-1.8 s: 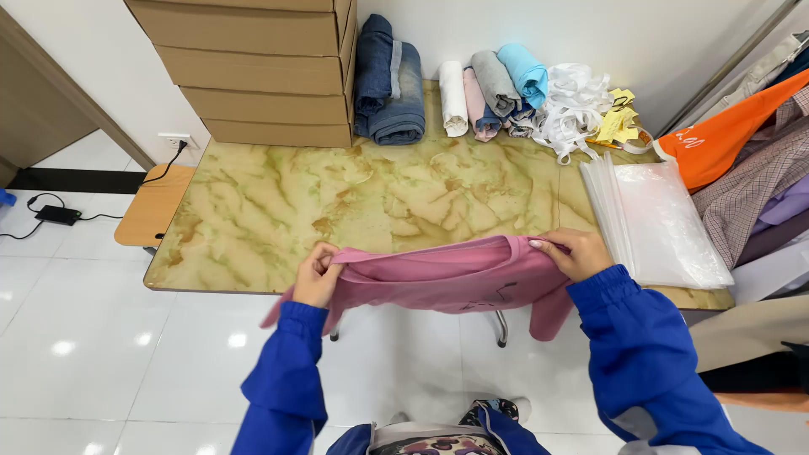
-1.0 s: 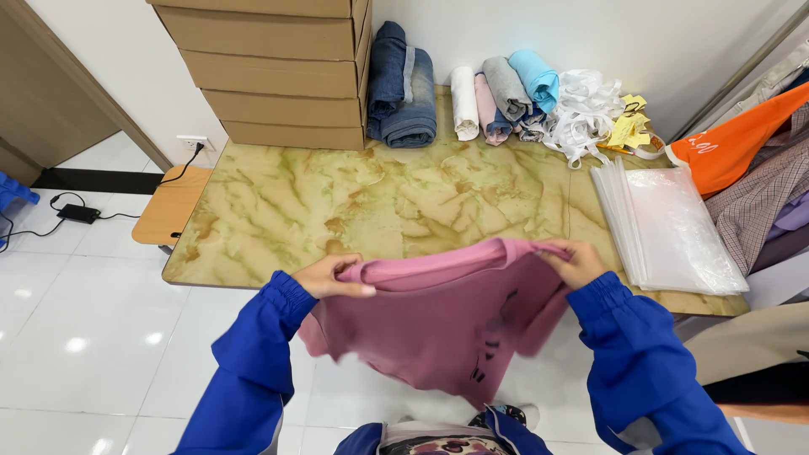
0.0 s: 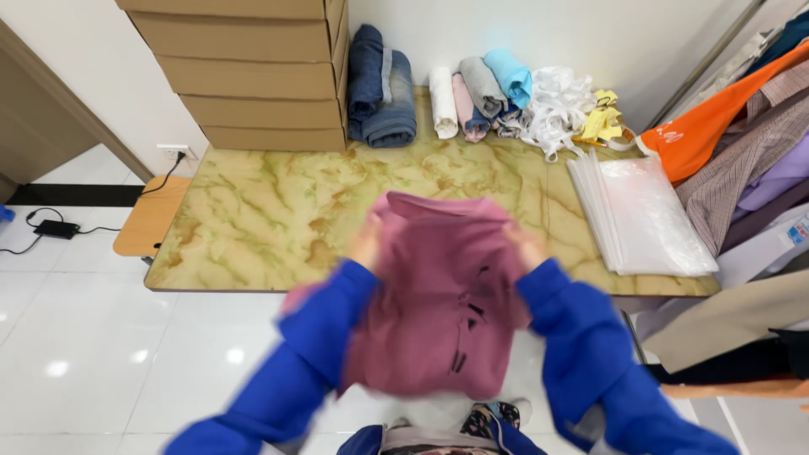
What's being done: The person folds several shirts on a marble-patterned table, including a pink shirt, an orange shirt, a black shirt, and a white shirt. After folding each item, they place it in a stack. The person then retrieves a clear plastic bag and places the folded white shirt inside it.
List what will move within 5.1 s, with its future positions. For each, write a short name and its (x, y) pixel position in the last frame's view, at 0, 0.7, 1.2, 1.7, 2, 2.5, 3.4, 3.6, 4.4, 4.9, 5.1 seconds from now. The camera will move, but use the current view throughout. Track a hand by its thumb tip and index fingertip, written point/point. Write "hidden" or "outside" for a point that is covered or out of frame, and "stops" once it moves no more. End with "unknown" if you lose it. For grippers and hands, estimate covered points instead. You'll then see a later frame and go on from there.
pink shirt: (436, 297) (450, 328) (471, 301) (480, 286) (468, 296) (456, 264) (454, 249) (457, 248) (451, 242) stops
left hand: (366, 219)/(387, 204) (477, 294)/(468, 270) (442, 280)/(424, 219) (472, 255)/(477, 242) (423, 266)/(428, 260) (431, 221)/(432, 221) (440, 212)/(435, 215) (460, 229)/(446, 223) (429, 187)/(416, 170) (423, 180)/(420, 177) (419, 205)/(418, 203)
right hand: (507, 217)/(501, 221) (460, 286)/(454, 273) (512, 276)/(490, 255) (538, 269)/(541, 272) (519, 253)/(523, 248) (498, 221)/(492, 223) (461, 181)/(469, 182) (462, 179)/(470, 179) (468, 175)/(468, 171) (477, 181)/(472, 176) (473, 201)/(465, 196)

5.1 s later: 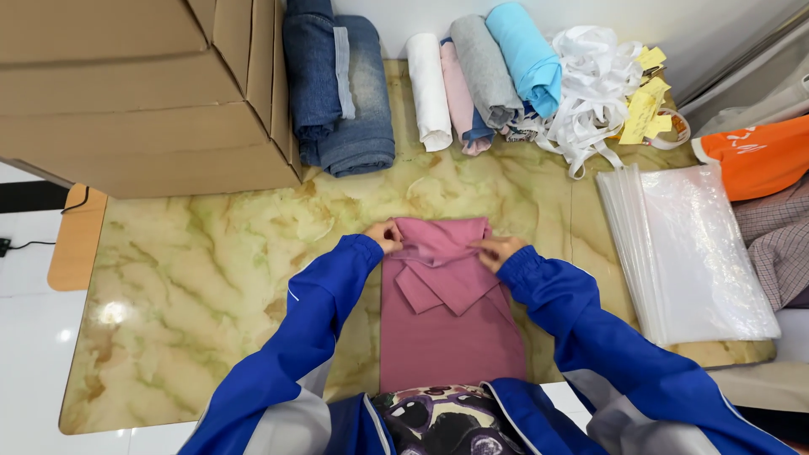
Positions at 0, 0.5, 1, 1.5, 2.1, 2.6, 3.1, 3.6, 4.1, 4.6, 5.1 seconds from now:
pink shirt: (450, 307) (447, 314) (444, 314) (450, 321) (449, 332) (451, 328) (456, 325) stops
left hand: (407, 245)/(405, 239) (402, 222)/(401, 201) (397, 224)/(398, 226) (408, 231)/(404, 229) (414, 261)/(415, 261) (418, 281)/(415, 244) (422, 241)/(421, 237) (420, 269)/(416, 247) (425, 271)/(425, 254) (431, 276)/(432, 236) (422, 278)/(419, 242)
right hand: (481, 252)/(470, 244) (461, 254)/(453, 223) (465, 236)/(461, 228) (473, 255)/(476, 241) (480, 285)/(474, 261) (482, 273)/(481, 243) (482, 270)/(479, 239) (468, 263)/(477, 251) (471, 294)/(467, 258) (467, 272)/(461, 234) (476, 283)/(462, 252)

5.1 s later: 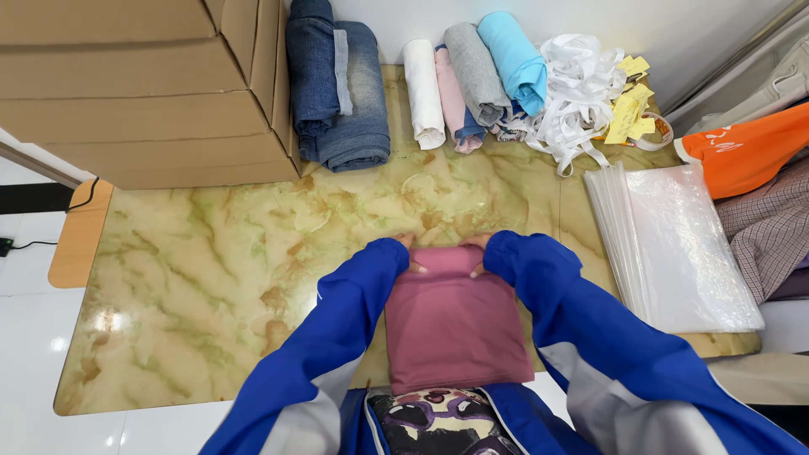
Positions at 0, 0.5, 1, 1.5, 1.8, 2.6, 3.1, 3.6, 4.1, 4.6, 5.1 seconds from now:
pink shirt: (453, 313) (445, 290) (443, 296) (440, 274) (436, 271) (431, 264) (431, 265) (430, 251) (432, 254) (425, 251) (425, 251)
left hand: (418, 269)/(416, 236) (420, 237)/(414, 236) (414, 277)/(404, 244) (413, 251)/(413, 240) (417, 280)/(417, 238) (433, 296)/(430, 280) (421, 289)/(415, 288) (414, 289)/(414, 279) (408, 251)/(411, 250) (358, 239)/(357, 240) (426, 263)/(435, 238)
right hand: (470, 274)/(457, 245) (459, 271)/(453, 233) (461, 276)/(452, 247) (461, 286)/(455, 244) (465, 275)/(452, 247) (455, 278)/(457, 248) (457, 277)/(459, 247) (456, 267)/(459, 236) (457, 269)/(458, 237) (457, 273)/(452, 237) (450, 265)/(442, 244)

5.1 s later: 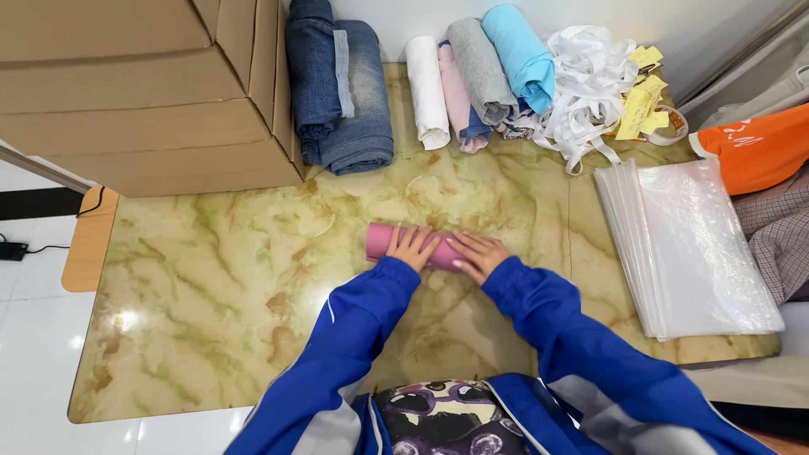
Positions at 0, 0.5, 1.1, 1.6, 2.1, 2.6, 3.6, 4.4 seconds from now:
pink shirt: (430, 248) (420, 244) (421, 180) (440, 86) (446, 72) (441, 80) stops
left hand: (432, 259)/(440, 234) (430, 259)/(422, 229) (389, 175)/(431, 176) (465, 82)/(440, 90) (436, 72)/(427, 75) (395, 153)/(399, 146) (662, 315)/(667, 307) outside
right hand: (455, 262)/(447, 241) (454, 277)/(459, 245) (451, 221)/(462, 189) (443, 141)/(466, 121) (487, 136)/(492, 127) (539, 158)/(541, 148) outside outside

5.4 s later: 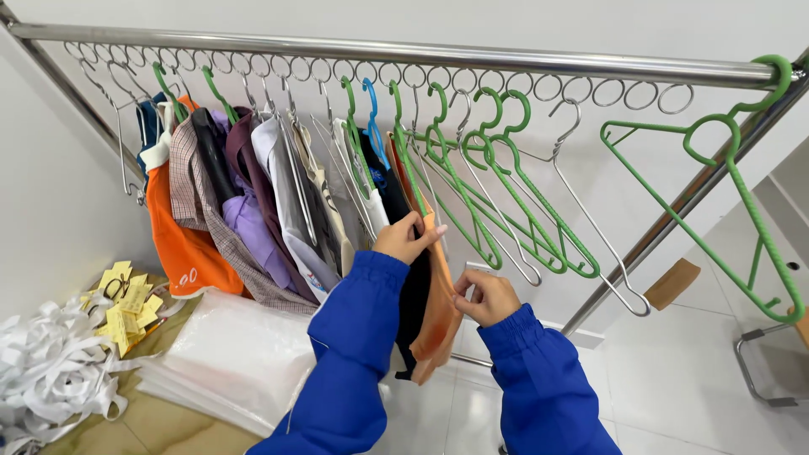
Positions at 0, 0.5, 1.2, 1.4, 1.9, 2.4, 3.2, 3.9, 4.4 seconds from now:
light orange printed T-shirt: (437, 297) (426, 327) (454, 405) (453, 435) (422, 426) (396, 439) outside outside outside
left hand: (441, 231)/(418, 237) (441, 273)/(417, 270) (426, 339)/(416, 354) (409, 351)/(399, 353) (397, 373)/(378, 349) outside/(345, 384) outside outside outside
right hand: (456, 296)/(458, 291) (449, 323)/(455, 321) (468, 359)/(468, 369) (456, 365)/(451, 369) (415, 396)/(412, 396) (380, 402)/(367, 397) (452, 407)/(435, 409) outside outside

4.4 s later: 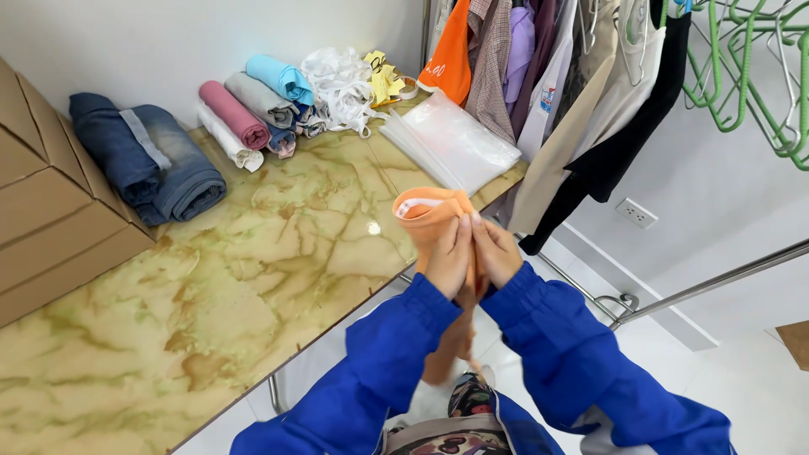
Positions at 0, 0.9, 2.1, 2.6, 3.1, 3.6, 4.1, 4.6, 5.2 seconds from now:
light orange printed T-shirt: (445, 259) (487, 300) (402, 268) (399, 267) (397, 281) (387, 284) (391, 285) (329, 265) (318, 251)
left hand: (469, 214)/(477, 212) (451, 268)/(449, 247) (394, 225)/(389, 204) (387, 229)/(383, 209) (386, 236)/(383, 212) (369, 244)/(353, 219) (349, 280)/(338, 263) (268, 265)/(271, 249) (236, 217)/(235, 202)
right hand: (473, 214)/(458, 222) (531, 278)/(516, 233) (444, 276)/(479, 249) (433, 286)/(462, 264) (399, 305)/(405, 279) (468, 268)/(475, 269) (451, 246)/(450, 250) (376, 217)/(373, 220) (332, 178)/(335, 180)

